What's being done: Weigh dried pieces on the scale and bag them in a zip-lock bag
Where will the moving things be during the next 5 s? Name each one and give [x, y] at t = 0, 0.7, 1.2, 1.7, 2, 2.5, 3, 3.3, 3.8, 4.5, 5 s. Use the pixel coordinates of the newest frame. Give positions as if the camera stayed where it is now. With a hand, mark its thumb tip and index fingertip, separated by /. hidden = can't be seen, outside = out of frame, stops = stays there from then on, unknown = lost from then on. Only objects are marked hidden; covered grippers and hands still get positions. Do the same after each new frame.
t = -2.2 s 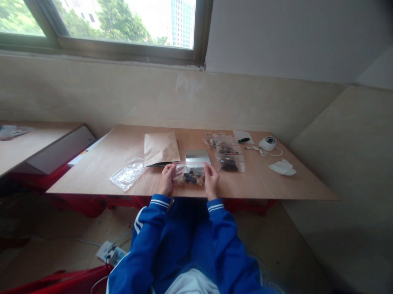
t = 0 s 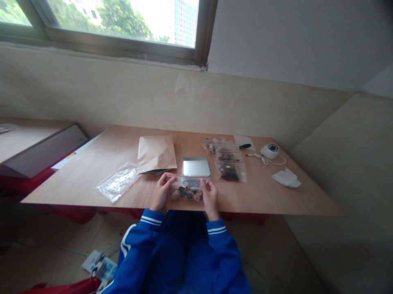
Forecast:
left hand: [175, 178]/[174, 179] [177, 179]/[178, 180] [178, 180]/[178, 180] [176, 181]/[174, 184] [177, 180]/[176, 181] [181, 178]/[182, 177] [181, 178]/[181, 177] [181, 179]/[182, 180] [184, 180]/[184, 179] [186, 182]/[186, 182] [186, 182]/[186, 182]
right hand: [202, 180]/[200, 183] [202, 180]/[200, 181] [198, 182]/[198, 182] [194, 187]/[191, 187] [194, 185]/[191, 185] [195, 180]/[194, 179] [195, 179]/[194, 178] [195, 179]/[194, 179] [195, 181]/[193, 178] [193, 182]/[193, 183] [188, 183]/[187, 183]

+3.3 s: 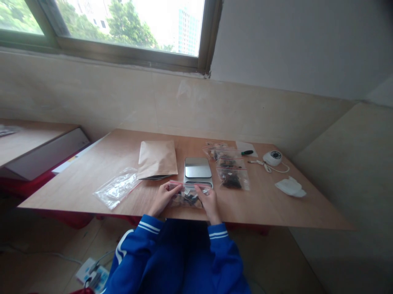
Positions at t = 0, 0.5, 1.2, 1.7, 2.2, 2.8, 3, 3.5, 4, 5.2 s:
clear zip-lock bag of dried pieces: [189, 197] [190, 197] [189, 198] [187, 200] [187, 200] [186, 199] [185, 199] [223, 184] [236, 188] [236, 184]
left hand: [182, 186]/[183, 187] [185, 187]/[185, 186] [186, 189]/[187, 189] [187, 190]/[187, 190] [188, 191]/[188, 191] [181, 188]/[183, 188] [179, 186]/[182, 187] [173, 181]/[180, 186] [175, 182]/[182, 187] [164, 174]/[169, 170]
right hand: [196, 186]/[195, 186] [196, 188]/[194, 185] [194, 190]/[194, 190] [189, 191]/[188, 190] [191, 191]/[192, 194] [192, 191]/[189, 190] [194, 189]/[192, 187] [228, 181]/[227, 182] [230, 190]/[240, 182] [163, 184]/[159, 181]

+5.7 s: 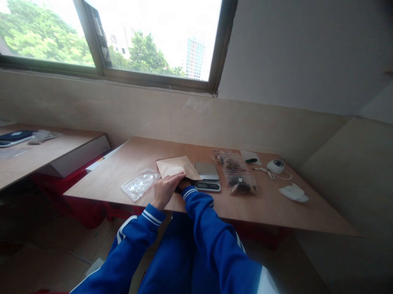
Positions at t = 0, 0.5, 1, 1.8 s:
brown kraft paper pouch: [177, 169] [178, 166] [178, 165] [177, 158]
handful of dark dried pieces: hidden hidden [187, 169] [194, 143]
left hand: [179, 179]/[185, 174] [179, 170]/[183, 167] [183, 158]/[184, 158] [183, 144]/[183, 144]

